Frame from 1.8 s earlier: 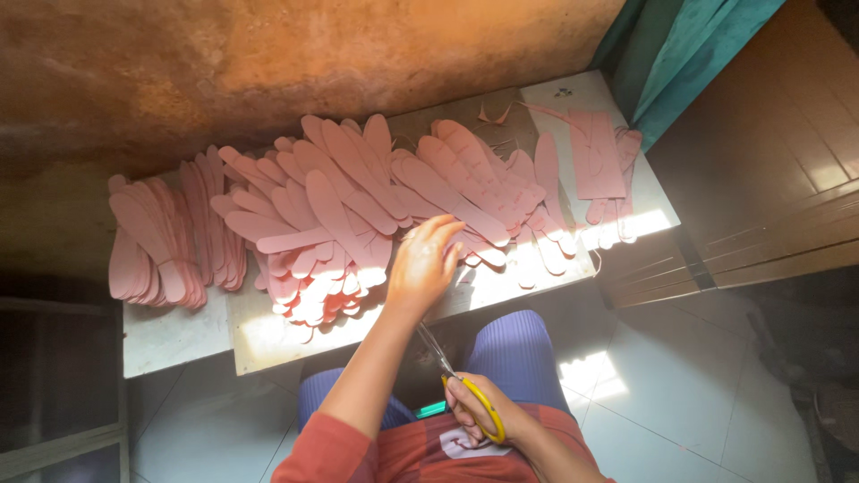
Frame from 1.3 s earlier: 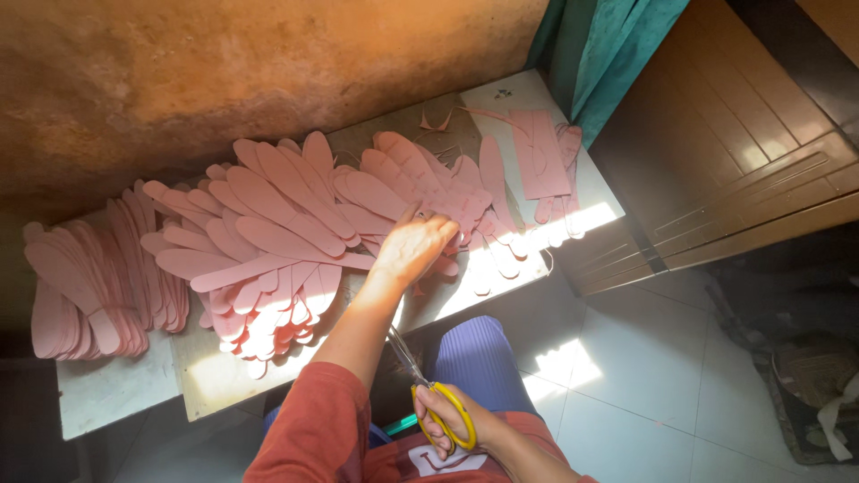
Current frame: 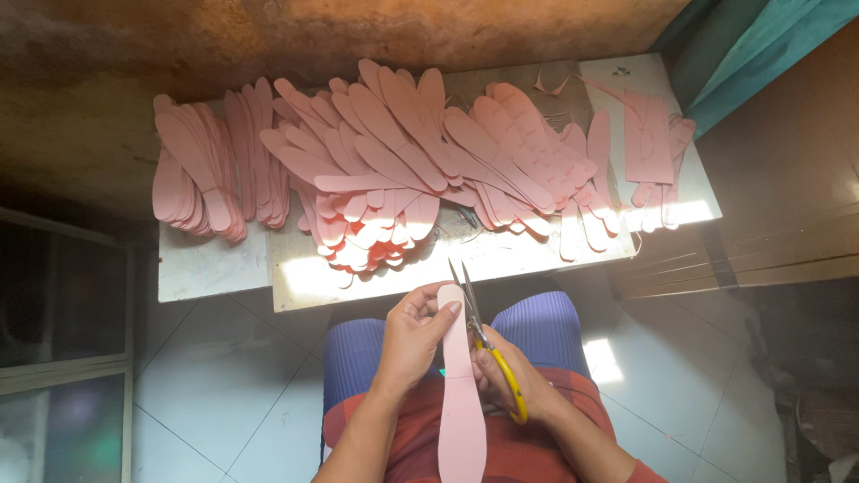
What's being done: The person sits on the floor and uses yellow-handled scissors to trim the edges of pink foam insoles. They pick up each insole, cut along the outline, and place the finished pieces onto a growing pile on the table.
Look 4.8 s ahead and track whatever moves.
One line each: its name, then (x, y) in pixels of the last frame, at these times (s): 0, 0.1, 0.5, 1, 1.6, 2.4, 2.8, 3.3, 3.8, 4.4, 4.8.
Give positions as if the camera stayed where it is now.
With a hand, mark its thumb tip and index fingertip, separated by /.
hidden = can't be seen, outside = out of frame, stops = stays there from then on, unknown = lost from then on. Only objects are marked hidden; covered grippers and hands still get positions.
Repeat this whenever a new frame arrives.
yellow-handled scissors: (483, 341) (482, 341) (488, 347) (496, 348) (502, 346) (504, 345) (505, 345) (505, 345) (507, 335) (520, 330) (518, 333)
pink foam insole: (459, 385) (466, 384) (477, 390) (487, 391) (491, 388) (493, 386) (491, 387) (493, 386) (484, 378) (482, 387) (477, 388)
left hand: (456, 303)/(455, 286) (457, 304)/(456, 285) (462, 308)/(459, 294) (468, 309)/(463, 298) (474, 304)/(471, 295) (478, 304)/(477, 295) (480, 304)/(479, 295) (482, 304)/(481, 295) (479, 290)/(482, 284) (499, 300)/(497, 296) (500, 301)/(497, 299)
right hand: (475, 353)/(461, 348) (475, 350)/(462, 341) (479, 357)/(467, 341) (488, 355)/(471, 346) (493, 355)/(475, 337) (499, 353)/(478, 333) (501, 354)/(483, 338) (499, 349)/(480, 337) (500, 337)/(482, 345) (514, 338)/(490, 310) (515, 338)/(498, 345)

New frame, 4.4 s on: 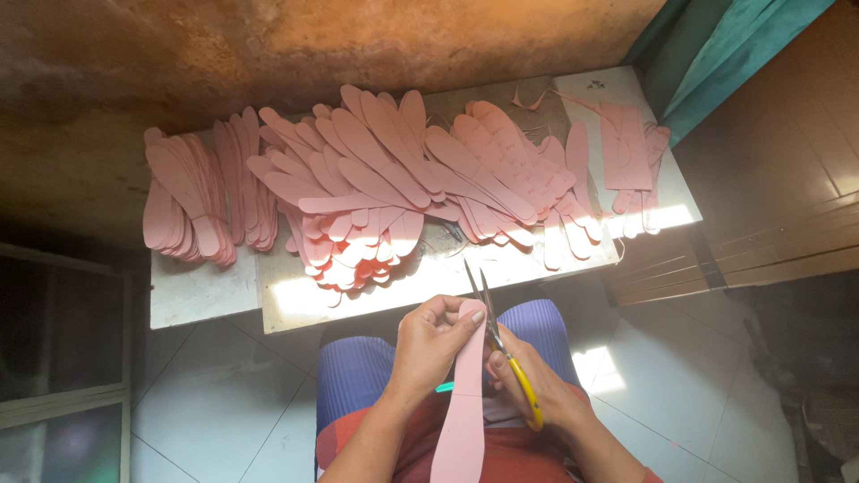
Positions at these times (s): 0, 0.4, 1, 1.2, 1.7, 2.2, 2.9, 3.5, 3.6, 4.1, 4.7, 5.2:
pink foam insole: (466, 401) (461, 403) (445, 409) (439, 412) (420, 398) (394, 333) (398, 337) (392, 332) (394, 332) (390, 331) (396, 311) (393, 302)
left hand: (476, 313)/(475, 309) (477, 314)/(475, 313) (474, 326)/(473, 322) (472, 329)/(470, 326) (447, 310)/(469, 309) (471, 292)/(472, 277) (472, 305)/(473, 288) (474, 310)/(474, 295) (473, 309)/(474, 295) (474, 311)/(475, 296) (472, 310)/(463, 291) (480, 311)/(474, 298)
right hand: (490, 351)/(471, 324) (492, 351)/(480, 359) (490, 361)/(489, 363) (491, 362)/(496, 370) (499, 349)/(493, 373) (494, 337)/(477, 358) (502, 341)/(483, 362) (500, 341)/(479, 355) (501, 343)/(483, 362) (498, 345)/(481, 358) (491, 350)/(488, 364) (498, 348)/(481, 359)

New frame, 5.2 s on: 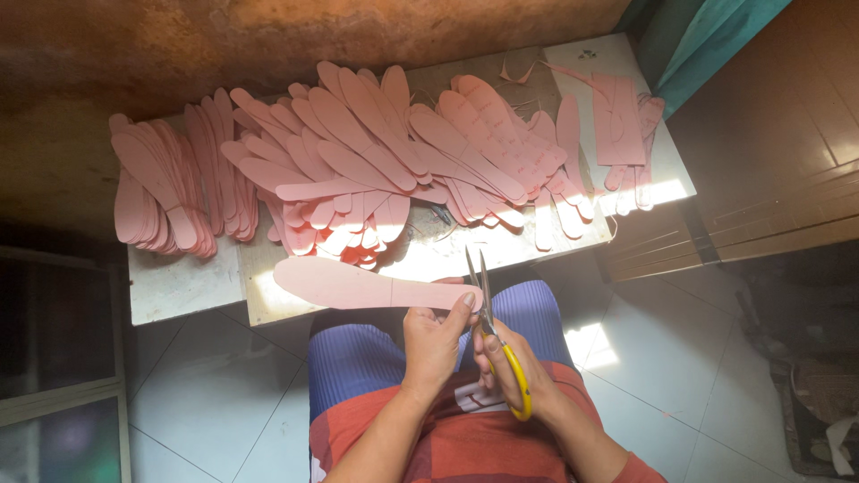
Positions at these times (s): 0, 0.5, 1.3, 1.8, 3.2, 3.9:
yellow-handled scissors: (490, 331) (490, 333) (490, 334) (490, 334) (490, 324) (477, 319)
pink foam insole: (378, 290) (376, 275) (387, 254) (389, 248) (400, 233) (345, 157)
left hand: (468, 296)/(462, 283) (464, 298)/(459, 285) (459, 296)/(438, 272) (459, 298)/(440, 272) (451, 299)/(436, 263) (360, 210)/(320, 188)
right hand: (487, 333)/(472, 344) (485, 336)/(481, 354) (483, 338)/(483, 357) (483, 339)/(484, 358) (480, 325)/(479, 344) (485, 317)/(482, 350)

